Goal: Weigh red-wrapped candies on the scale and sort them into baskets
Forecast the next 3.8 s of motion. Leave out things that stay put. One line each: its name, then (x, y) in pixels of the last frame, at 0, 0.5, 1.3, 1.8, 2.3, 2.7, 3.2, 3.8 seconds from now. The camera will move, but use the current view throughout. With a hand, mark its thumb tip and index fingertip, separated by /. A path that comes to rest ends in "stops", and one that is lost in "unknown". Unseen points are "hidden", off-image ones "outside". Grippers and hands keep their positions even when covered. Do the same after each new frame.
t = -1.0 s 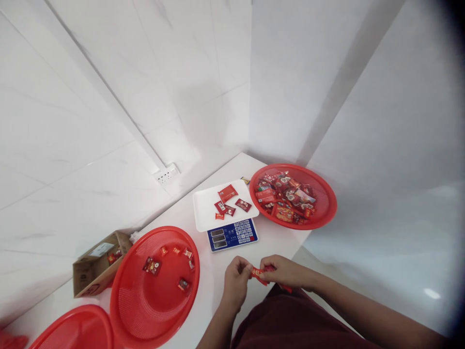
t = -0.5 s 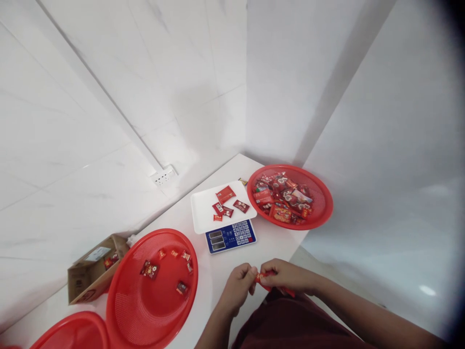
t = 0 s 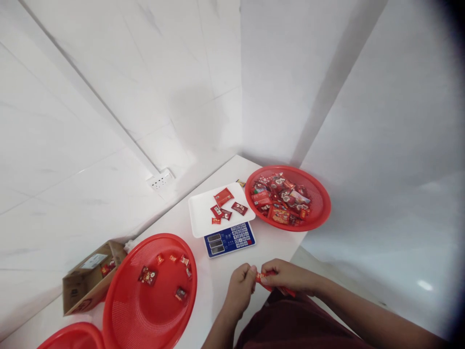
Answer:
red candy with white label: (217, 211) (217, 211) (217, 211) (217, 209) (213, 212) (244, 220) (257, 222) (262, 226)
orange-red snack packet: (264, 279) (284, 219) (279, 213) stops
left hand: (256, 265)/(254, 284) (230, 244)/(231, 244) (218, 222)/(217, 221) (218, 210)/(212, 203) (216, 214)/(214, 210) (247, 224)/(244, 217) (259, 235)/(254, 213) (228, 215)/(226, 211)
right hand: (260, 280)/(270, 289) (282, 212)/(283, 218) (275, 230)/(272, 220) (274, 230)/(272, 220) (275, 230)/(272, 220) (260, 222)/(257, 212) (252, 225)/(252, 221) (254, 224)/(255, 223)

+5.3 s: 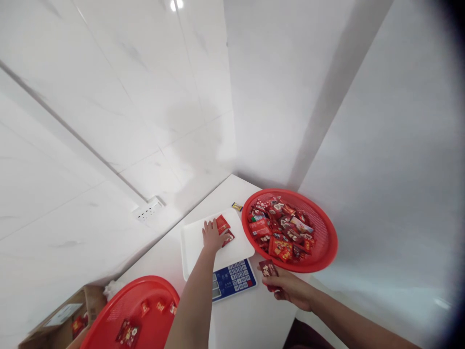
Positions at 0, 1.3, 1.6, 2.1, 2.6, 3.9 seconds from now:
large flat red packet: (222, 224) (227, 249) (240, 278) (243, 299) (243, 321) hidden
dark red candy packet: (227, 238) (219, 250) (230, 293) (231, 323) (229, 347) hidden
small dark red candy packet: (268, 270) (265, 275) (257, 277) hidden hidden hidden
left hand: (228, 235)/(215, 219) (226, 248)/(220, 240) (236, 276)/(235, 267) (239, 292)/(239, 277) (237, 306)/(240, 301) outside
right hand: (262, 280)/(260, 271) (257, 282)/(255, 273) (250, 272)/(244, 262) (242, 287)/(233, 270) (238, 308)/(230, 284) (250, 299)/(245, 289)

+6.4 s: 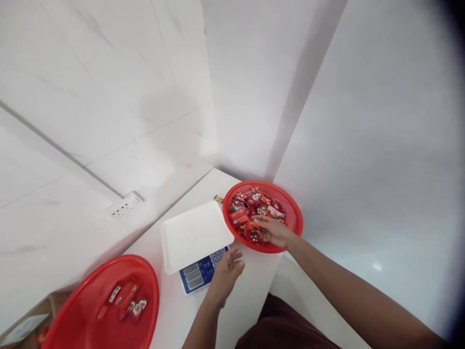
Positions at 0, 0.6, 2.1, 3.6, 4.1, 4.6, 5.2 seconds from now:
dark red square candy: hidden (224, 252) (190, 240) stops
small orange candy: hidden (240, 244) (207, 244) (196, 229) stops
handful of red candy packets: hidden hidden hidden hidden hidden (245, 248) (231, 255)
left hand: (244, 262)/(239, 248) (217, 255)/(220, 255) (207, 247)/(204, 247) (217, 265)/(214, 260) (220, 266)/(219, 262) (234, 256)/(230, 246) (222, 260)/(221, 253)
right hand: (254, 220)/(252, 218) (239, 246)/(237, 238) (238, 249)/(236, 242) (265, 234)/(259, 229) (271, 212)/(271, 212) (240, 236)/(239, 232) (227, 250)/(229, 242)

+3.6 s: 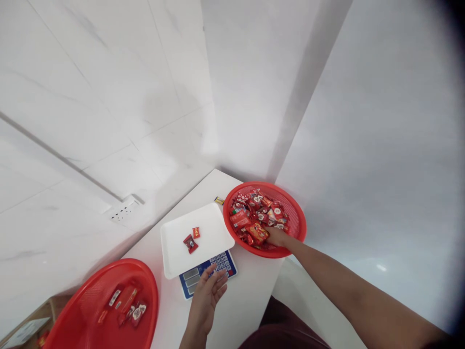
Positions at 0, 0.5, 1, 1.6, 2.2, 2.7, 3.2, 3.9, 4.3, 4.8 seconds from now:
handful of red candy packets: hidden hidden (245, 255) (231, 262) (227, 245) (240, 270) (236, 336) (224, 320) (227, 312) (230, 303)
dark red wrapped candy: hidden hidden hidden (222, 279) (201, 281) (200, 248) stops
left hand: (217, 271)/(214, 265) (220, 273)/(219, 269) (234, 264)/(230, 252) (222, 268)/(220, 259) (205, 281)/(199, 276) (208, 265)/(200, 257) (234, 331)/(237, 322) (218, 305)/(230, 303) (215, 288)/(224, 281) (221, 284)/(228, 285)
right hand: (266, 238)/(261, 232) (273, 216)/(273, 215) (240, 242)/(240, 237) (227, 257)/(229, 248) (220, 240)/(225, 233) (231, 267)/(232, 258) outside/(216, 311) (229, 332)/(215, 309) (211, 336)/(213, 315) (228, 256)/(224, 242)

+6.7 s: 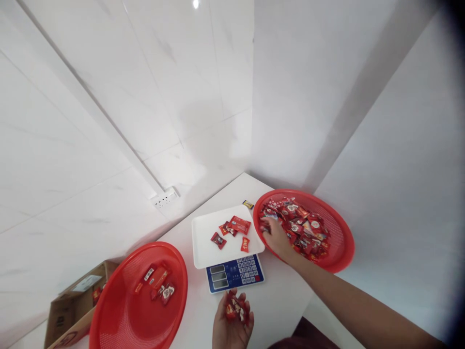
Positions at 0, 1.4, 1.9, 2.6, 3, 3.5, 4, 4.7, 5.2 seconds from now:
handful of red candy packets: (236, 309) (238, 309) (240, 306) (241, 309) (239, 314) (239, 308) (238, 308) (237, 318) (234, 322)
left hand: (229, 292)/(233, 291) (232, 291)/(235, 289) (234, 289)/(238, 288) (237, 293)/(240, 291) (235, 298)/(237, 296) (235, 294)/(238, 292) (234, 295)/(237, 292) (233, 301)/(236, 300) (229, 304)/(232, 303)
right hand: (266, 232)/(260, 221) (277, 228)/(273, 221) (277, 225)/(274, 222) (283, 242)/(283, 230) (293, 249)/(289, 242) (285, 247)/(279, 237) (290, 235)/(288, 234) (248, 242)/(245, 236) (243, 255)/(241, 243)

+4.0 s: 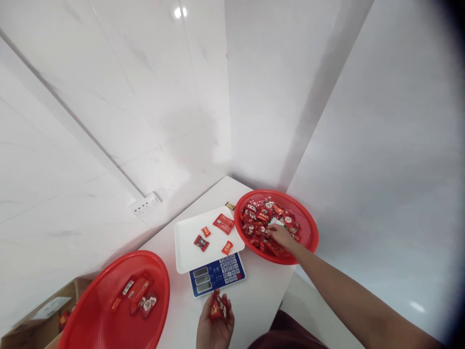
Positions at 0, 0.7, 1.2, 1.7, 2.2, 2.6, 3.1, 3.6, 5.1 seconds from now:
handful of red candy packets: (218, 307) (218, 317) (214, 322) (225, 340) (235, 346) (225, 344) (226, 342) (232, 338) (244, 344)
red packet with cartoon face: hidden hidden hidden hidden (243, 341) (257, 326) (241, 322) (229, 304) hidden
left hand: (215, 295)/(217, 291) (213, 301)/(216, 300) (209, 304)/(213, 303) (222, 320)/(223, 317) (227, 328)/(230, 320) (226, 334)/(224, 307) (225, 327)/(222, 320) (229, 313)/(233, 317) outside/(250, 325)
right hand: (266, 232)/(265, 231) (228, 242)/(226, 237) (224, 255)/(222, 244) (223, 320)/(222, 317) (241, 330)/(236, 325) (243, 300)/(240, 307) (237, 316)/(231, 295) (226, 297)/(232, 301) (232, 305)/(228, 323)

